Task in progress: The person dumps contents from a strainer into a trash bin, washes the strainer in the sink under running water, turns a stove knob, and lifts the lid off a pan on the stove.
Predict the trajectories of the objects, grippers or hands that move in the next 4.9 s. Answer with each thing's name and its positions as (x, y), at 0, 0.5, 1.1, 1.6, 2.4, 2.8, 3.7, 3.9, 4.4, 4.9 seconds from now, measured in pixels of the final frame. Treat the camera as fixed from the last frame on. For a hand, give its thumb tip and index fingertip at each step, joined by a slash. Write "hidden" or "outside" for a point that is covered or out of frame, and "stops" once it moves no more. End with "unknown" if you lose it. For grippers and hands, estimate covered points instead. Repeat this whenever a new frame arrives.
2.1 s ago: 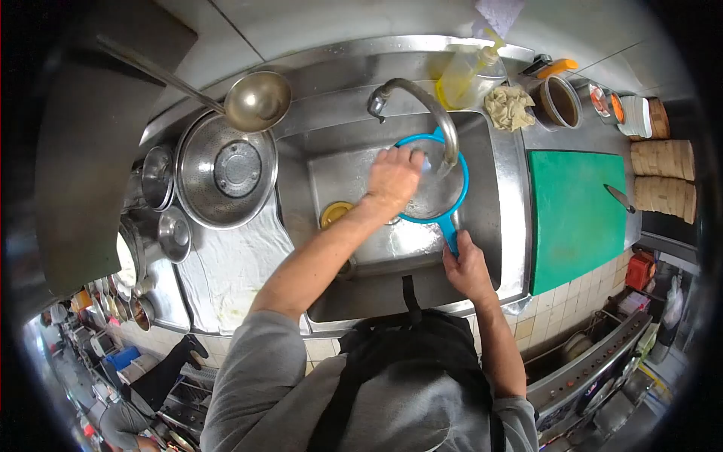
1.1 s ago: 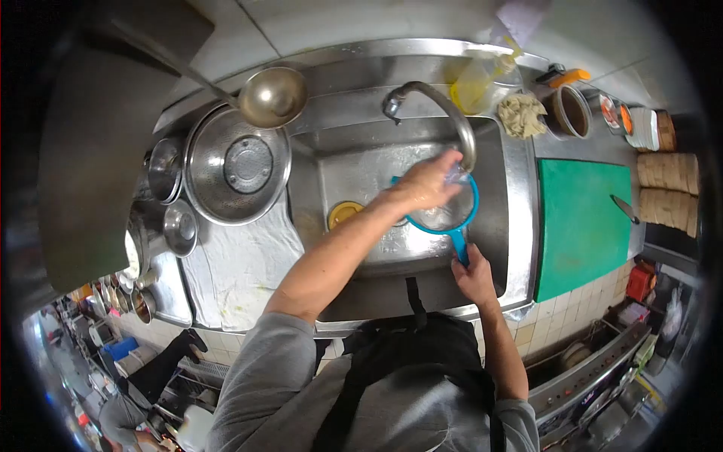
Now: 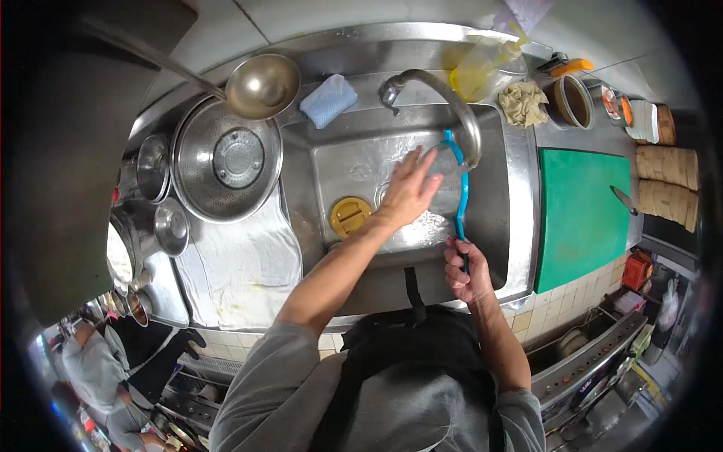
blue-rimmed mesh strainer: (448, 184) (440, 193) (434, 171) (397, 198) (426, 178) (435, 165) (387, 213) (402, 221) outside outside
left hand: (439, 180)/(432, 153) (463, 184)/(466, 173) (446, 222)/(470, 205) (417, 187)/(414, 173) (458, 197)/(453, 183) (453, 205)/(451, 180) (398, 295)/(342, 183) (405, 315)/(375, 221) (331, 22)/outside outside
right hand: (460, 245)/(453, 244) (445, 256)/(438, 254) (469, 234)/(472, 233) (432, 154)/(433, 142) (483, 211)/(489, 194) (473, 236)/(476, 233) (426, 273)/(415, 269) (425, 270)/(417, 253) (434, 275)/(435, 248) (445, 273)/(444, 259)

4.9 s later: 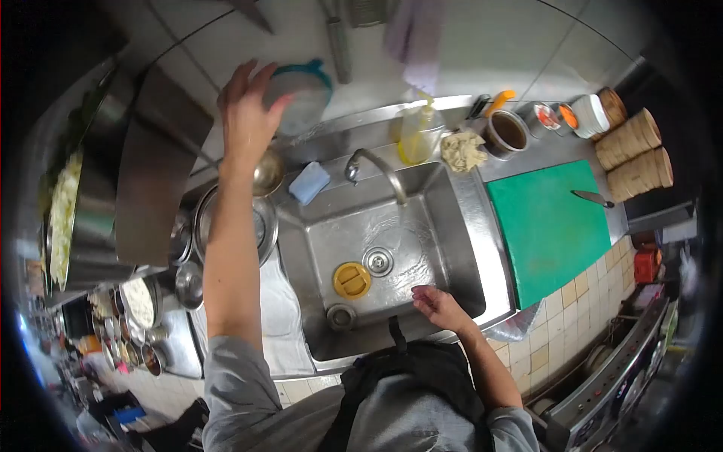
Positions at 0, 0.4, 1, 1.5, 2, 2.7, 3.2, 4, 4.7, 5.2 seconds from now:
lavender hand towel: (416, 43) (416, 22) (434, 71) (467, 82) (371, 76) (575, 138) (568, 169) hidden hidden hidden
left hand: (294, 95)/(278, 63) (442, 66)/(394, 33) (357, 37)/(367, 37) (316, 67)/(343, 57) (351, 41)/(358, 44) (570, 234)/(572, 183) (486, 355)/(481, 333) (607, 319)/(611, 309) (630, 349)/(629, 347) (624, 355)/(623, 352)
right hand: (416, 303)/(415, 292) (437, 286)/(433, 277) (480, 194)/(469, 177) outside (536, 230)/(533, 215) (545, 362)/(536, 359) (553, 405)/(548, 400) (587, 412)/(586, 408) (599, 398)/(596, 396) (592, 380)/(587, 379)

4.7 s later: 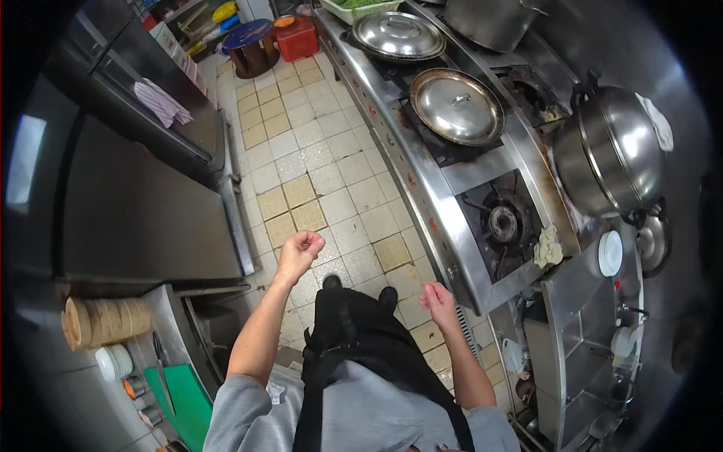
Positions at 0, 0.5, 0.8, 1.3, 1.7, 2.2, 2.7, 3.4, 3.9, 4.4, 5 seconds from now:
left hand: (323, 241)/(321, 243) (376, 150)/(372, 147) (392, 144)/(383, 138) (394, 144)/(389, 137) (394, 145)/(389, 137) (394, 146)/(389, 137) (394, 146)/(390, 137) (394, 146)/(390, 136) (319, 221)/(318, 206) (317, 183)/(309, 194) (440, 98)/(437, 96)
right hand: (428, 286)/(423, 285) (392, 286)/(392, 288) (370, 269)/(374, 269) (374, 273)/(378, 272) (376, 273)/(379, 271) (372, 271)/(376, 271) (372, 273)/(376, 272) (370, 266)/(373, 266) (377, 258)/(382, 256) (397, 309)/(402, 310) (422, 348)/(422, 347)

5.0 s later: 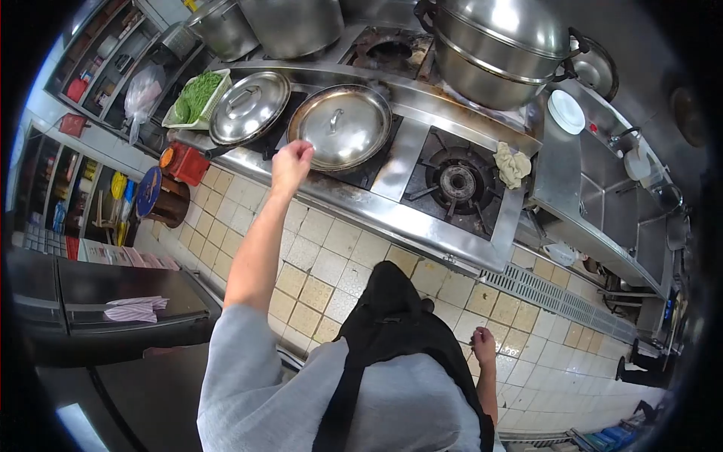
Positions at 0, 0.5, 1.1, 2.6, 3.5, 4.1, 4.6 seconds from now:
steel pan lid with browned rim: (341, 127) (341, 126) (341, 125) (443, 163) (489, 207) hidden hidden
left hand: (311, 149)/(308, 147) (342, 117)/(332, 117) (340, 115)/(329, 114) (468, 172)/(470, 171) (490, 190)/(491, 171) (476, 302)/(481, 292) (529, 290)/(528, 285)
right hand: (475, 331)/(475, 329) (450, 337)/(451, 336) (444, 340)/(445, 339) (441, 347)/(442, 348) (426, 391)/(426, 392) (423, 432)/(420, 429) (475, 448)/(474, 447)

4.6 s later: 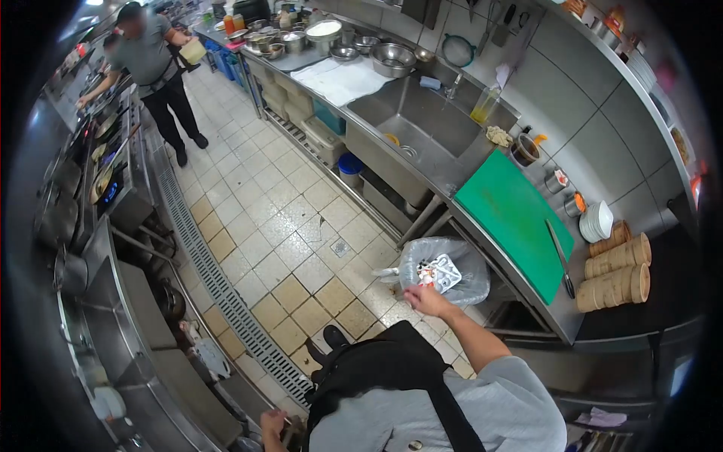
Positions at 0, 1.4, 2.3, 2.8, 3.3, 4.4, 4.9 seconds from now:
left hand: (284, 413)/(281, 413) (416, 94)/(416, 93) (447, 112)/(447, 111) (448, 113)/(448, 111) (311, 198)/(311, 201) (280, 225)/(279, 225) (278, 225)/(275, 226)
right hand: (406, 296)/(405, 291) (388, 214)/(388, 217) (417, 262)/(414, 266) (417, 261)/(415, 264) (414, 268)/(411, 273) (415, 268)/(415, 273) (403, 279)/(399, 283)

